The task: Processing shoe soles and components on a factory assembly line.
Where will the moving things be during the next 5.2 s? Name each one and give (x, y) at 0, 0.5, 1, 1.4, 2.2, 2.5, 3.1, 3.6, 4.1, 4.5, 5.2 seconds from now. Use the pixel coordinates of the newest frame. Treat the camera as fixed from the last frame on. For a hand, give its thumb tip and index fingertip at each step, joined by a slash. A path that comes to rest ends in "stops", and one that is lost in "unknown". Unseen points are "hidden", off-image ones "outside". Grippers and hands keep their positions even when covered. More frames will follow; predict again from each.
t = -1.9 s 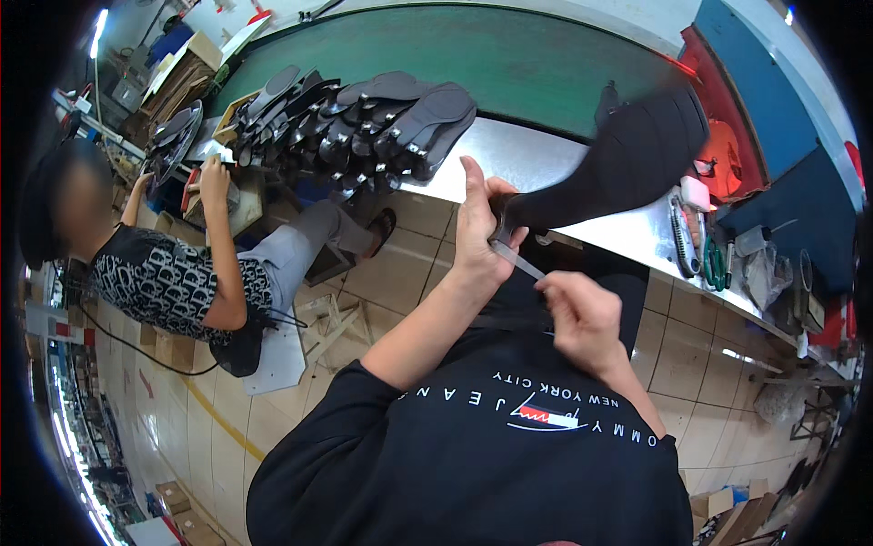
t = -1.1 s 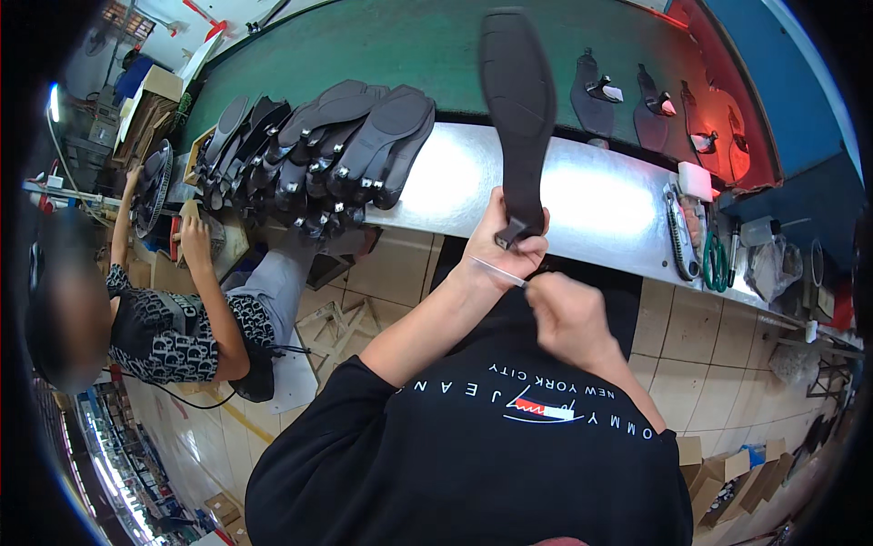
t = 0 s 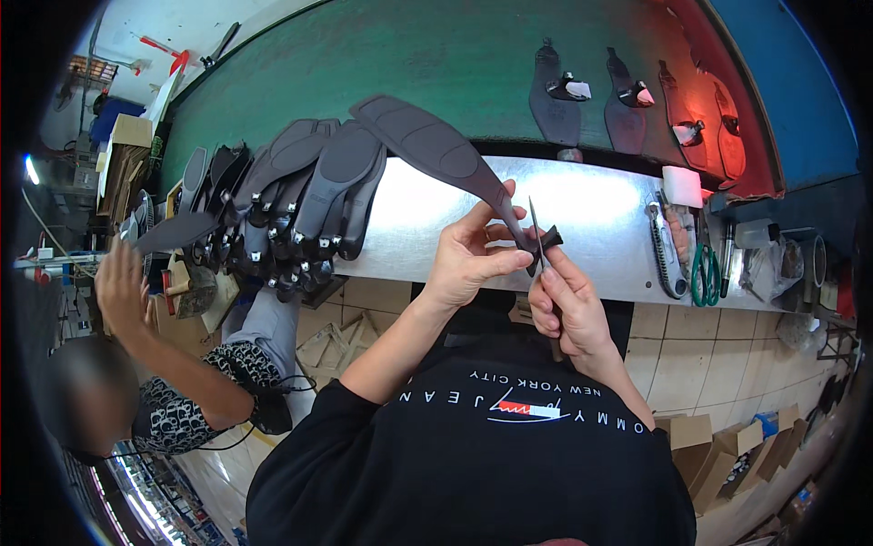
black shoe sole with heel: (447, 156) (359, 109) (212, 191) hidden hidden hidden hidden hidden hidden hidden hidden
wooden-handled awl: (547, 277) (628, 218) (634, 240) (610, 215) (620, 217) (631, 222) (621, 200) (635, 229) stops
black shoe sole: (551, 98) (551, 98) (551, 98) (551, 98) (551, 98) (551, 98) (627, 261) (568, 279) (550, 292) (545, 294) (542, 307)
small black shoe heel: (570, 89) (570, 89) (570, 89) (570, 89) (556, 91) (541, 89) (526, 257) (509, 263) (506, 267) (502, 270) (513, 286)
left hand: (525, 262)/(512, 190) (406, 210)/(393, 159) (174, 245)/(175, 249) (483, 104)/(470, 76) (547, 99)/(534, 87) (546, 114)/(535, 106) (518, 256)/(532, 231) (502, 266)/(506, 234) (496, 276)/(505, 246) (497, 282)/(506, 250) (494, 295)/(516, 267)
right hand: (546, 271)/(532, 239) (622, 241)/(622, 212) (627, 234)/(622, 213) (625, 230)/(623, 210) (631, 250)/(642, 219) (638, 243)/(639, 222) (664, 213)/(623, 209) (566, 306)/(581, 251) (553, 315)/(558, 273) (552, 317)/(555, 273) (546, 320)/(549, 277)

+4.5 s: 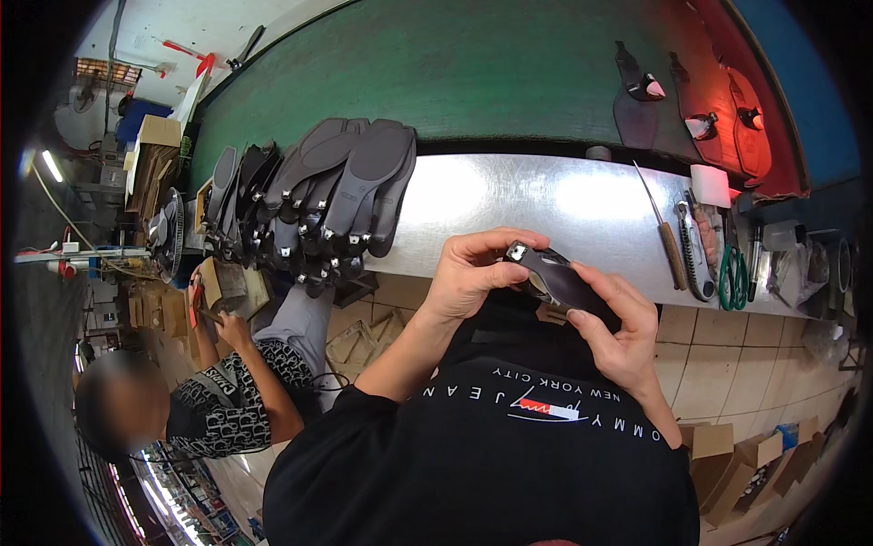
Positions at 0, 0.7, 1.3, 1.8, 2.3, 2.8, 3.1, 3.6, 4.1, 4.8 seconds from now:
black shoe sole: (573, 289) (575, 301) (579, 297) (574, 298) (571, 302) (577, 296) (574, 299) (571, 305) (578, 308) (511, 192)
small black shoe heel: (528, 262) (538, 279) (557, 279) (557, 270) (555, 279) (560, 269) (552, 278) (541, 298) (538, 303) (457, 242)
left hand: (523, 274)/(532, 242) (520, 288)/(542, 260) (529, 284)/(560, 259) (532, 279)/(558, 248) (542, 290)/(558, 266) (549, 276)/(563, 251) (538, 248)/(553, 226) (543, 261)/(556, 277) (546, 285)/(552, 285) (445, 221)/(455, 207)
right hand: (578, 312)/(581, 266) (572, 315)/(575, 270) (577, 308)/(579, 265) (575, 306)/(576, 292) (566, 328)/(570, 308) (565, 312)/(573, 301) (566, 313)/(572, 300) (568, 303)/(584, 303) (572, 304)/(587, 301) (655, 232)/(666, 208)

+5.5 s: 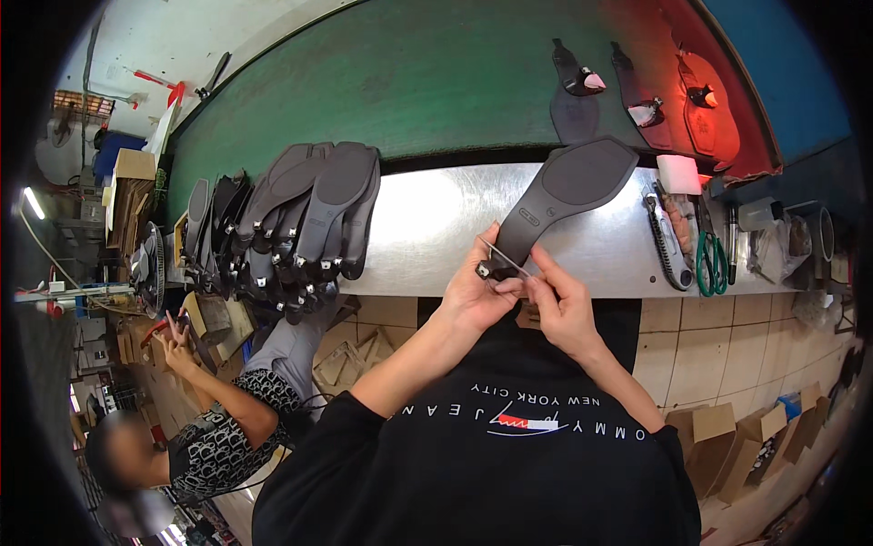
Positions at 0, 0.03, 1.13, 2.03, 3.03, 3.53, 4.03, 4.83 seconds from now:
wooden-handled awl: (532, 277) (532, 278) (526, 288) (518, 288) (542, 289) (606, 281) (617, 227) (629, 226)
black shoe sole: (557, 195) (558, 196) (564, 256) (492, 149) (455, 175) (431, 142) (214, 229) hidden
small black shoe heel: (492, 269) (492, 270) (475, 278) (487, 276) (546, 247) (479, 242) hidden hidden
left hand: (489, 226)/(506, 234) (488, 227)/(505, 236) (408, 236)/(497, 252) (473, 204)/(480, 244) (529, 266)/(512, 206) (463, 239)/(457, 198) (202, 253)/(201, 251) (554, 101)/(537, 69)
right hand: (530, 283)/(532, 238) (532, 281)/(534, 239) (534, 292)/(531, 284) (522, 295)/(523, 292) (543, 276)/(532, 239) (600, 242)/(589, 220) (624, 226)/(618, 208) (563, 257)/(562, 238)

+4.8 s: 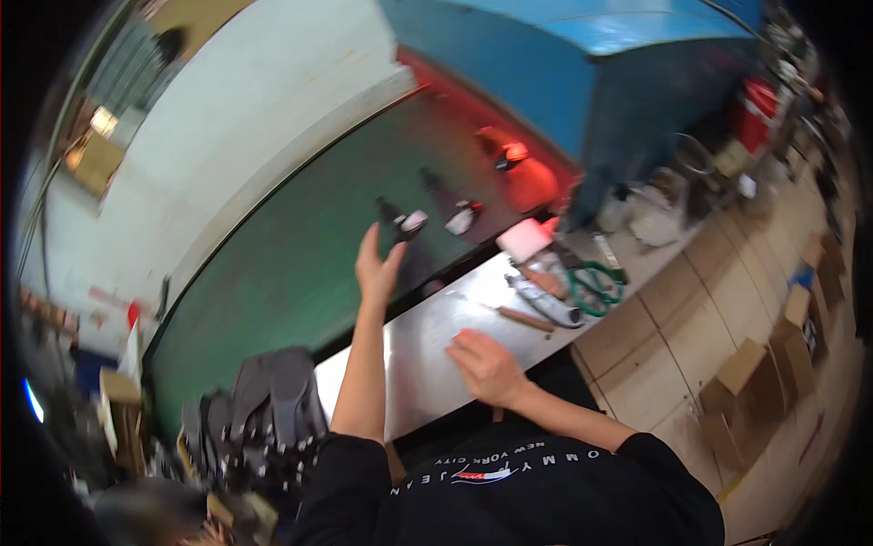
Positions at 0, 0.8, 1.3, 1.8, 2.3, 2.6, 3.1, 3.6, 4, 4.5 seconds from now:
black shoe sole: (401, 243) (401, 243) (401, 243) (401, 243) (401, 243) (401, 243) (401, 243) (523, 314) (488, 376) (476, 397)
small black shoe heel: (411, 222) (406, 234) (403, 232) (403, 238) (390, 237) (411, 257) (362, 266) (451, 375) (426, 387) (414, 397)
left hand: (406, 248)/(385, 228) (400, 238)/(390, 236) (400, 236)/(390, 239) (397, 242)/(387, 238) (395, 241)/(387, 243) (421, 267)/(401, 255) (382, 273)/(370, 266) (444, 379)/(446, 357) (420, 394)/(417, 371) (422, 410)/(415, 386)
right hand: (465, 363)/(455, 350) (446, 373)/(447, 326) (447, 370)/(447, 324) (453, 364)/(447, 324) (462, 361)/(449, 328) (465, 356)/(457, 319) (498, 314)/(487, 292) (501, 351)/(507, 310) (472, 412)/(489, 381) (471, 417)/(451, 384)

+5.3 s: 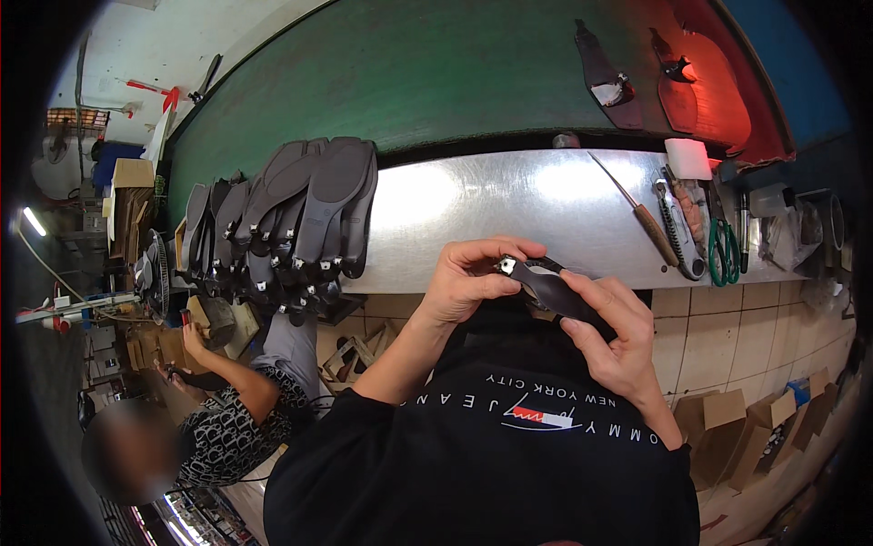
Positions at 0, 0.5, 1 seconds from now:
small black shoe heel: (520, 272) (522, 283) (529, 288)

